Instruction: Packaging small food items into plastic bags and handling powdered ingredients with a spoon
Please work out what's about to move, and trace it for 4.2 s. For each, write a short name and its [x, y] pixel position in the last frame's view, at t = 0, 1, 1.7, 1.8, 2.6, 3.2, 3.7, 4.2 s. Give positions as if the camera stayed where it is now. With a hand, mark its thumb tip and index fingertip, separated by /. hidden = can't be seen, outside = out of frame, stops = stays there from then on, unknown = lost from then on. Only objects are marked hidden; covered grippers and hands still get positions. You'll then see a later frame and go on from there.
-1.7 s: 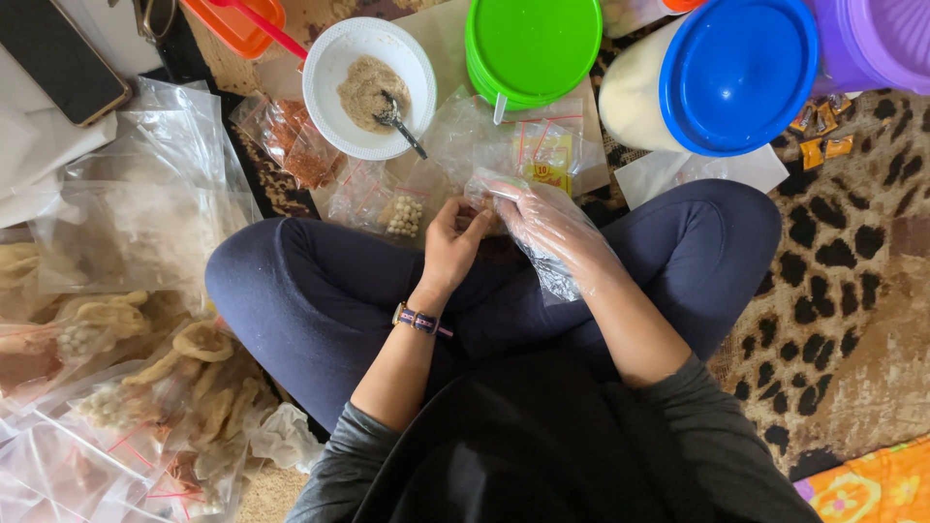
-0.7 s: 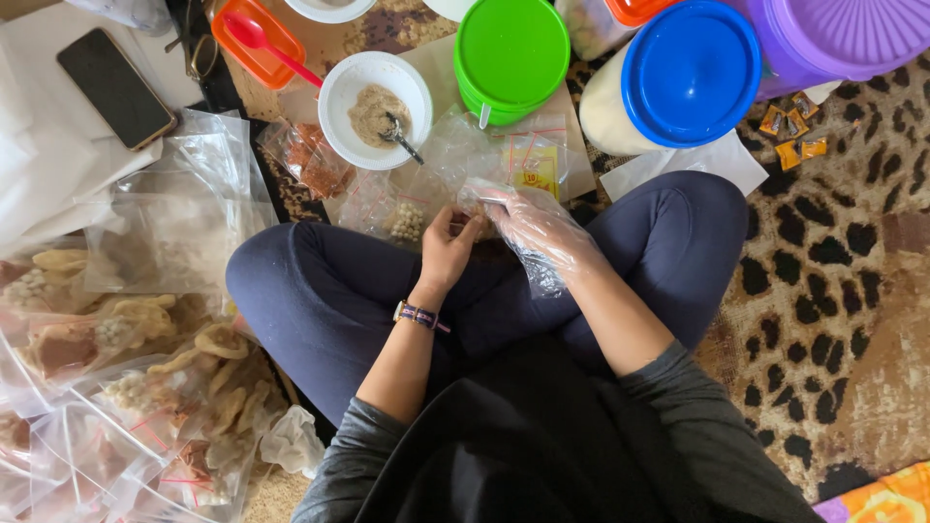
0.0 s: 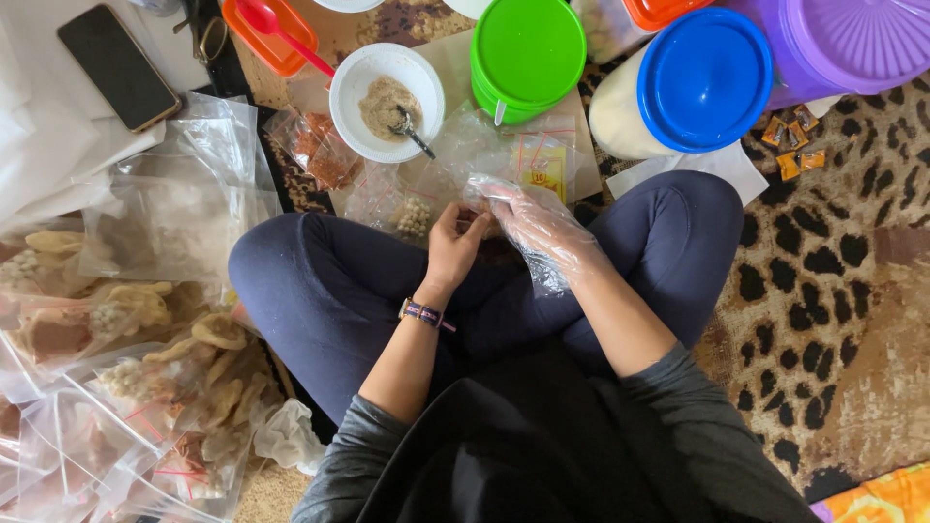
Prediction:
small clear bag of orange-brown snacks: [484, 219] [476, 212] [477, 192] [471, 187] [472, 195] [470, 213] stops
small clear bag of white balls: [413, 216] [413, 216] hidden hidden hidden [426, 201] stops
left hand: [485, 216]/[479, 216] [484, 220]/[479, 224] [465, 216]/[456, 209] [436, 204]/[424, 194] [421, 211]/[404, 200] [387, 205]/[372, 194] [408, 189]/[405, 185] [216, 269]/[170, 256]
right hand: [476, 184]/[484, 192] [495, 191]/[489, 181] [518, 194]/[509, 198] [518, 190]/[506, 191] [526, 194]/[522, 187] [495, 225]/[495, 215] [503, 190]/[515, 151] [502, 171]/[506, 187]

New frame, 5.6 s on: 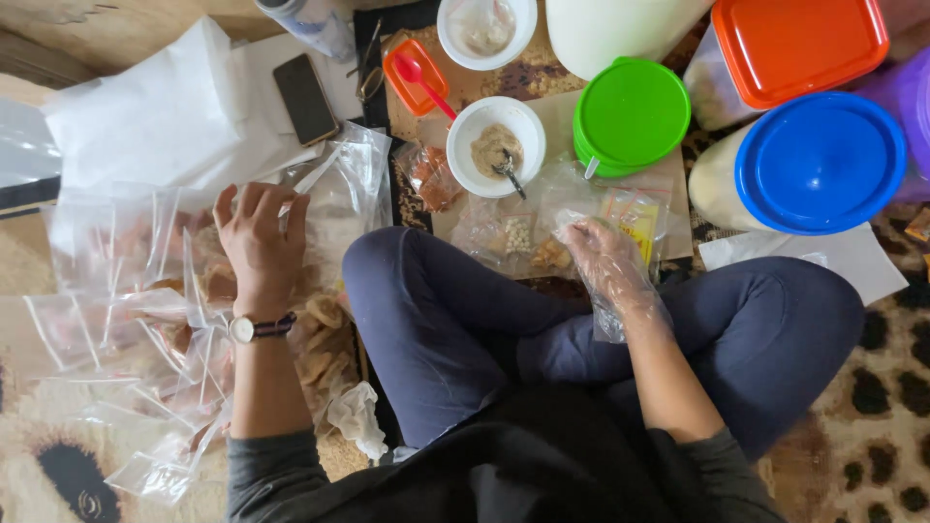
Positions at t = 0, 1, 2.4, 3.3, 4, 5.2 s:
empty clear plastic bag: [323, 196] [443, 334] [460, 312] [468, 289] [493, 269] [514, 269]
left hand: [309, 195]/[295, 201] [485, 276]/[477, 267] [529, 356]/[513, 251] [564, 345]/[555, 229] [562, 285]/[541, 297] [542, 267]/[537, 274]
right hand: [561, 227]/[571, 229] [511, 295]/[501, 278] [528, 278]/[523, 274] [532, 252]/[526, 244] [561, 316]/[540, 268] [585, 280]/[556, 263]

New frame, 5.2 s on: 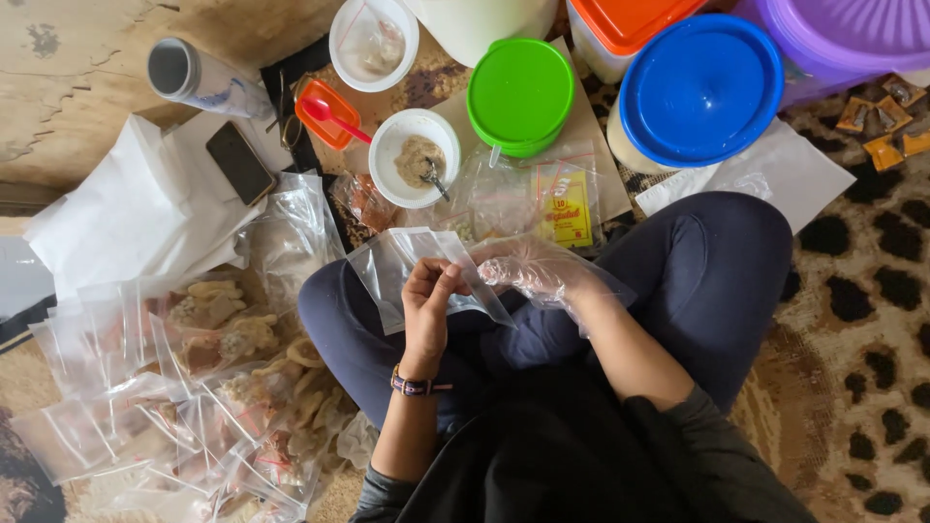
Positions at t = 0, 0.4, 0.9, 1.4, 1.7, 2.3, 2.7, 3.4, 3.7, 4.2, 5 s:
left hand: [454, 266]/[453, 273] [476, 277]/[456, 275] [480, 287]/[461, 286] [473, 287]/[460, 287] [476, 291]/[460, 288] [480, 297]/[460, 291] [482, 298]/[460, 292] [487, 300]/[457, 288] [499, 310]/[455, 291] [490, 310]/[459, 282] [482, 308]/[463, 293]
right hand: [481, 269]/[458, 260] [480, 282]/[463, 260] [485, 296]/[465, 271] [476, 298]/[467, 285] [480, 302]/[473, 291] [480, 313]/[474, 300] [480, 313]/[471, 302] [472, 296]/[474, 304] [480, 286]/[485, 298] [481, 295]/[466, 278] [477, 291]/[463, 279]

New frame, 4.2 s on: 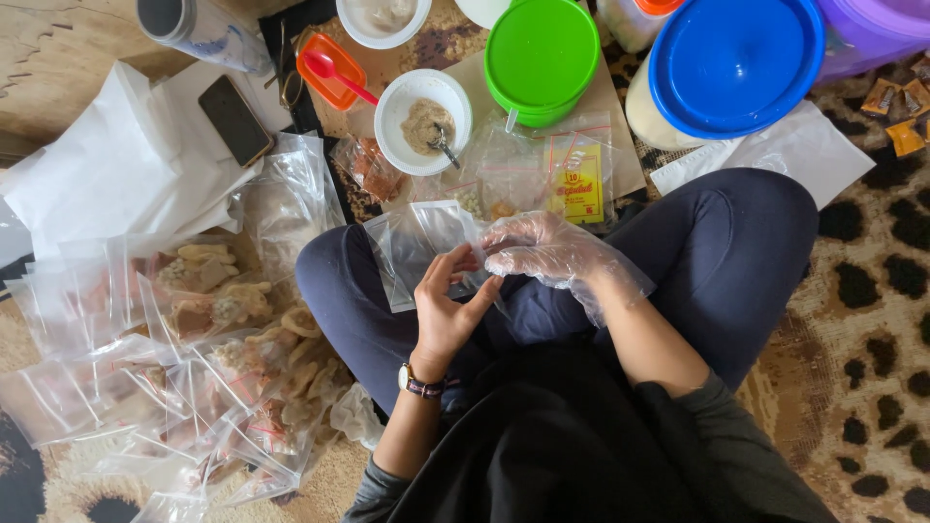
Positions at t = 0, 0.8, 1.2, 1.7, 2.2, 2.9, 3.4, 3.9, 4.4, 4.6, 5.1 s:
left hand: [502, 280]/[471, 250] [495, 278]/[474, 262] [490, 275]/[475, 261] [483, 273]/[476, 257] stops
right hand: [495, 264]/[479, 246] [491, 259]/[475, 246] [485, 285]/[474, 258] [488, 286]/[476, 250] [482, 282]/[477, 256] [490, 280]/[478, 263] [486, 286]/[476, 261] [482, 288]/[472, 261] stops

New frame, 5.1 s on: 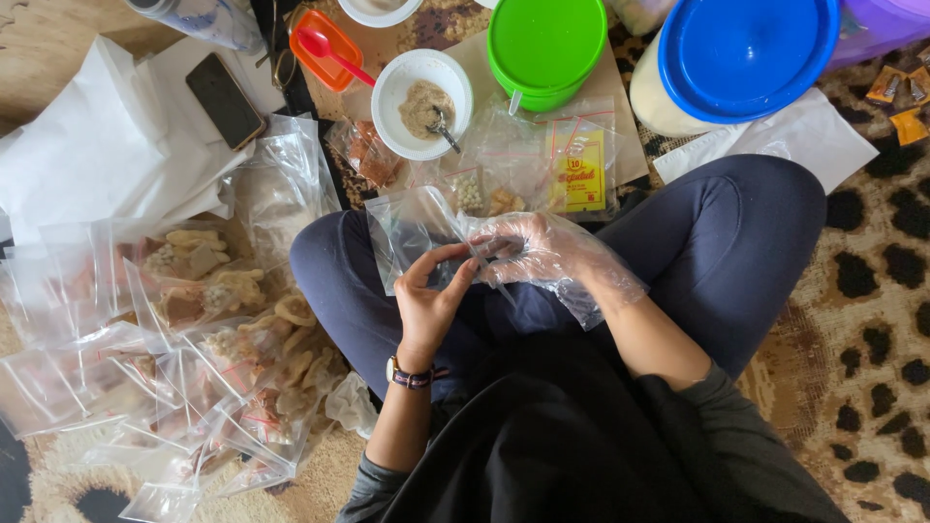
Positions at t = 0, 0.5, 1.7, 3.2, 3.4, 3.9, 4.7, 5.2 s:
left hand: [478, 262]/[465, 248] [480, 265]/[464, 251] [475, 261]/[466, 252] [479, 263]/[465, 264] [483, 265]/[466, 269] [481, 265]/[464, 271] [476, 265]/[463, 269] [433, 240]/[381, 221]
right hand: [483, 281]/[471, 243] [483, 284]/[468, 249] [489, 280]/[468, 247] [478, 279]/[469, 273] [472, 290]/[469, 280] [475, 285]/[470, 280] [476, 286]/[471, 278] [490, 234]/[481, 239]

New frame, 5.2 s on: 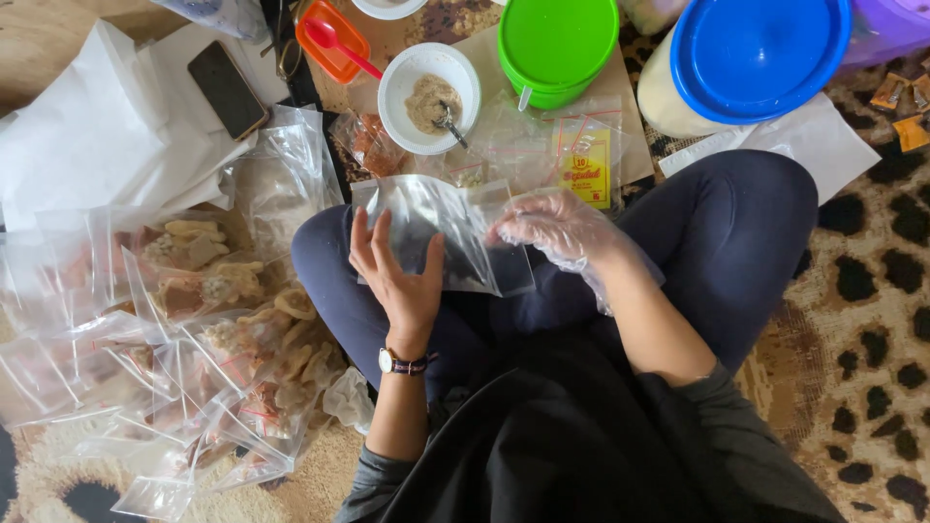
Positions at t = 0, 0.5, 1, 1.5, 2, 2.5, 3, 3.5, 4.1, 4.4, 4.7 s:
empty clear plastic bag: [440, 235] [463, 257] [522, 286] [501, 314] [490, 272] [480, 205] [467, 179] [468, 191] [477, 205] [474, 205] [485, 211]
left hand: [438, 233]/[387, 213] [539, 350]/[476, 205] [590, 358]/[562, 323] [543, 374]/[528, 343] [524, 292]/[518, 285] [530, 227]/[520, 221] [521, 207]/[505, 201] [523, 222]/[504, 214] [500, 225]/[497, 235] [520, 233]/[512, 241] [562, 259]/[550, 265]
right hand: [497, 227]/[487, 233] [528, 258]/[522, 250] [561, 333]/[564, 326] [529, 365]/[535, 342] [524, 322]/[524, 302] [518, 241]/[521, 222] [504, 209]/[502, 199] [505, 226]/[502, 217] [529, 231]/[537, 221] [536, 234]/[536, 235] [546, 258]/[547, 247]

